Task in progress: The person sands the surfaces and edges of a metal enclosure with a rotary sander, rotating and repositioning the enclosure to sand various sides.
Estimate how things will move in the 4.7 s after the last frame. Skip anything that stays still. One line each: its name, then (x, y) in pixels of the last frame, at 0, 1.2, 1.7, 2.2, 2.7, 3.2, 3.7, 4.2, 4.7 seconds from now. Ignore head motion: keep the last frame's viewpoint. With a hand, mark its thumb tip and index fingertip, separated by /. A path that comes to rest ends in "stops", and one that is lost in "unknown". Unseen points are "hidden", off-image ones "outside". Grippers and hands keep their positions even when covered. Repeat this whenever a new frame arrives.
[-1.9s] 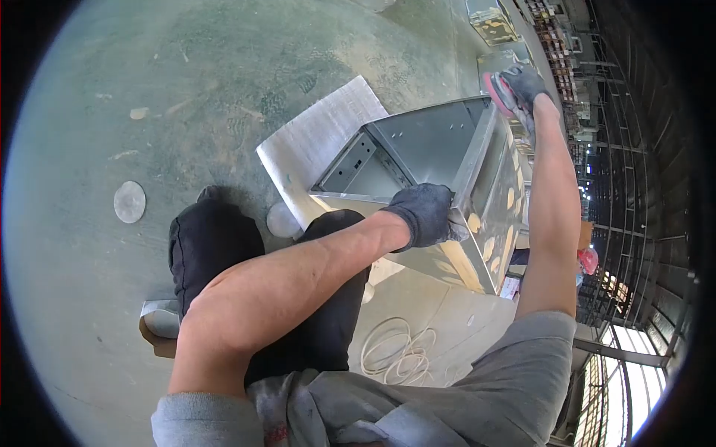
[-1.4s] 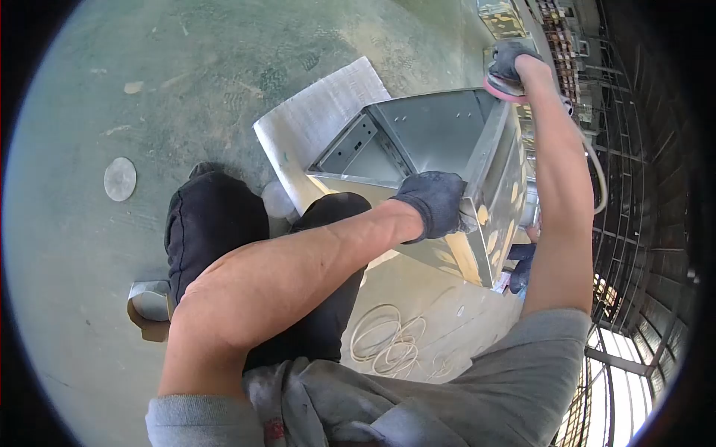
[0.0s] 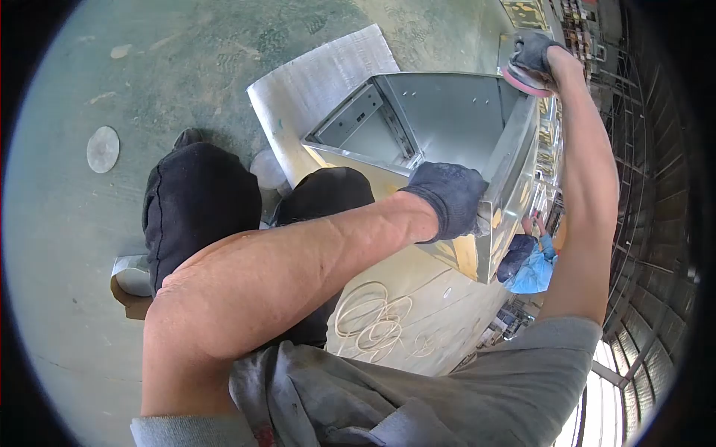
rotary sander with pink pad: (528, 76) (538, 96) (541, 98) (517, 145) (507, 205) (501, 246) (469, 240) (469, 234) (478, 227)
metal enclosure with putty patches: (442, 156) (482, 171) (499, 183) (465, 188) (454, 181) (457, 177) (450, 168) (451, 169) (440, 167)
left hand: (461, 219)/(462, 202) (461, 216)/(460, 183) (465, 217)/(464, 184) (428, 205)/(442, 170) (425, 200)/(430, 175) (385, 177)/(397, 168) (387, 181)/(392, 165) stops
right hand: (519, 52)/(517, 43) (545, 82)/(549, 86) (552, 87)/(552, 88) (527, 137)/(546, 115) (509, 208)/(533, 177) (482, 252)/(514, 230) (452, 259)/(449, 237) (451, 257)/(448, 236) (460, 251)/(457, 226)

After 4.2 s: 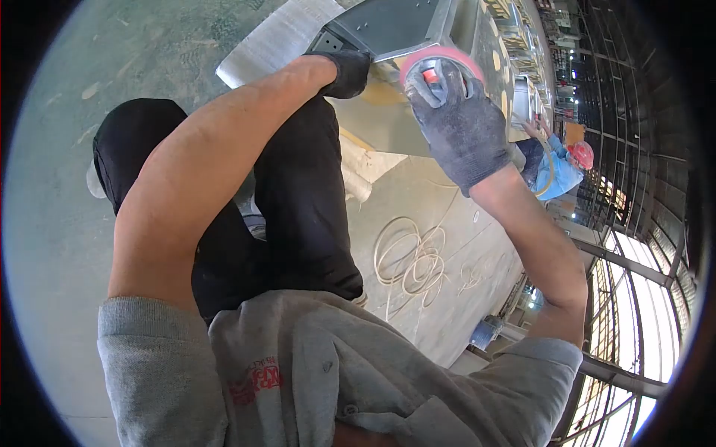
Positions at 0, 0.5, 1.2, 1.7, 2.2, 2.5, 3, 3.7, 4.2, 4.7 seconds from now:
rotary sander with pink pad: (439, 78) (440, 64) (440, 77) (429, 80) (462, 105) (465, 68) (489, 81) (477, 78) (479, 78) (487, 83)
metal enclosure with putty patches: (412, 56) (401, 57) (402, 56) (404, 52) (416, 64) (416, 78) (428, 85) (434, 98) (432, 94) (435, 89)
left hand: (355, 86)/(356, 72) (358, 85)/(357, 76) (356, 85)/(356, 67) (357, 88)/(354, 79) (361, 87)/(358, 72) (362, 87)/(357, 70) (357, 87)/(361, 73) (378, 85)/(380, 69) stops
right hand: (435, 109)/(419, 84) (439, 96)/(419, 68) (434, 105)/(416, 82) (428, 107)/(409, 87) (457, 122)/(466, 90) (471, 70)/(482, 38) (490, 66)/(496, 66) (477, 40)/(489, 37) (487, 49)/(498, 48) (495, 57)/(509, 64)

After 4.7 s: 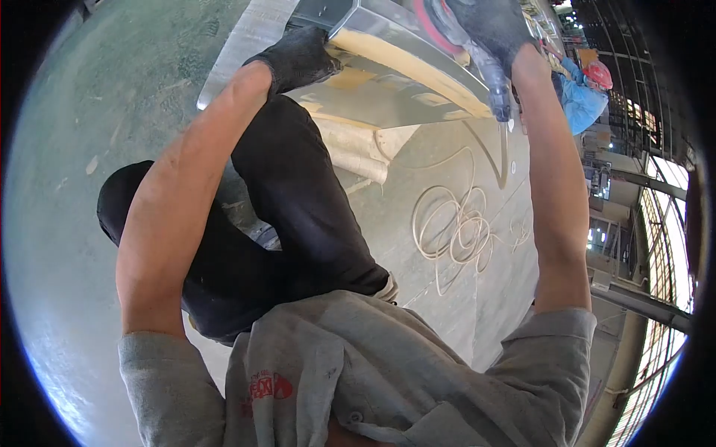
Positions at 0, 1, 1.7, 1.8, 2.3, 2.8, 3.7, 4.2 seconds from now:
rotary sander with pink pad: (447, 22) (419, 19) (412, 54) (402, 46) (407, 63) (435, 32) outside outside
metal enclosure with putty patches: (397, 50) (395, 59) (378, 35) (366, 36) (371, 38) (382, 43) (392, 33) (380, 26)
right hand: outside outside (403, 72)/(406, 41) (395, 71)/(394, 39) (409, 91)/(393, 62) (444, 15)/outside outside outside

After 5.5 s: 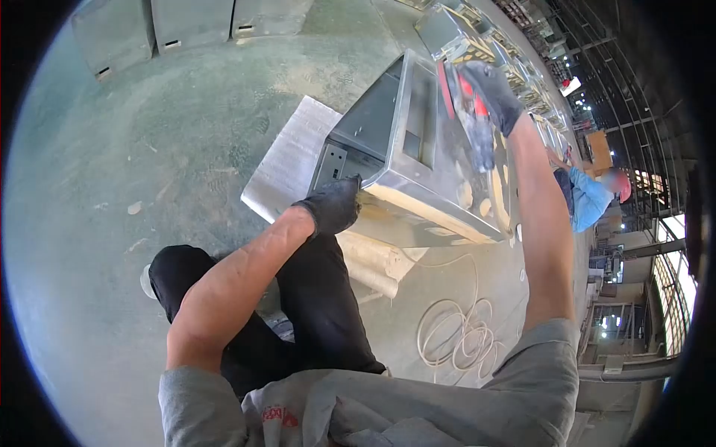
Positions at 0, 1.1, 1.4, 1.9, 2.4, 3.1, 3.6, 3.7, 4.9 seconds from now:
rotary sander with pink pad: (464, 95) (438, 90) (430, 117) (426, 112) (392, 136) (460, 83) (457, 76) (462, 80) (411, 48)
metal enclosure with putty patches: (414, 156) (391, 165) (384, 165) (394, 162) (403, 175) (416, 149) (426, 146) stops
left hand: (355, 205)/(353, 192) (354, 206)/(356, 195) (351, 206)/(357, 196) (352, 208)/(356, 197) (360, 209)/(354, 195) (393, 206)/(382, 184) stops
right hand: (462, 65)/(456, 69) (436, 79)/(429, 71) (442, 94)/(424, 93) (425, 81)/(422, 91) (392, 123)/(405, 108) (452, 60)/(464, 56) (450, 57)/(459, 49) (455, 59)/(463, 48) (405, 31)/(412, 29)

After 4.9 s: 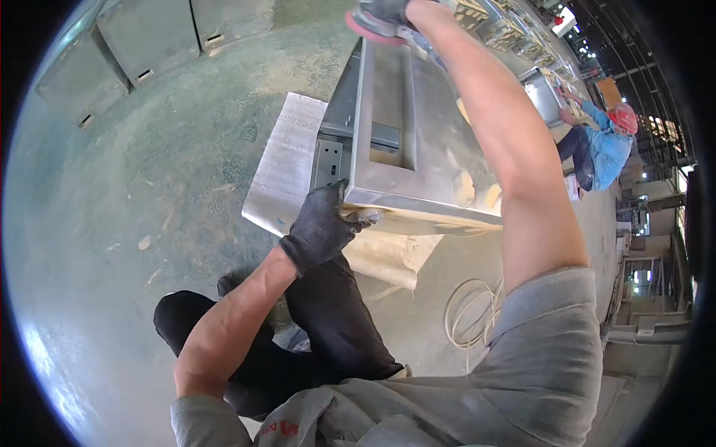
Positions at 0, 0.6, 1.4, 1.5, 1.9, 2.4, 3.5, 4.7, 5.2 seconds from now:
rotary sander with pink pad: (378, 22) (457, 57) (451, 48) (455, 48) (447, 45) (445, 51) (471, 76) (462, 69) (494, 93)
metal enclosure with putty patches: (408, 140) (416, 136) (419, 138) (420, 138) (419, 138) (423, 135) (436, 144) (431, 139) (437, 144)
right hand: (364, 5)/(375, 1) (448, 31)/(455, 26) (450, 21)/(455, 19) (443, 23)/(446, 23) (444, 27)/(452, 22) (431, 28)/(440, 29) (467, 54)/(477, 48) (463, 52)/(473, 46) (488, 74)/(499, 72)

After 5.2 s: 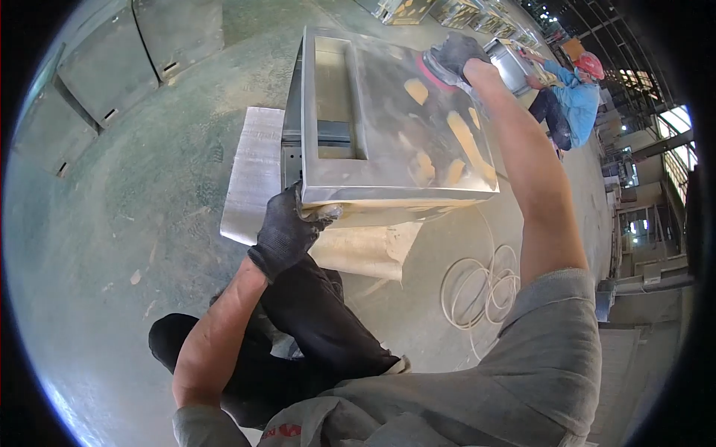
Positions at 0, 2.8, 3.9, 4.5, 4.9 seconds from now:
rotary sander with pink pad: (443, 67) (420, 53) (425, 47) (461, 61) hidden
right hand: (432, 49)/(445, 46) (429, 30)/(439, 29) (412, 24)/(424, 12) (450, 40)/(461, 40) unknown

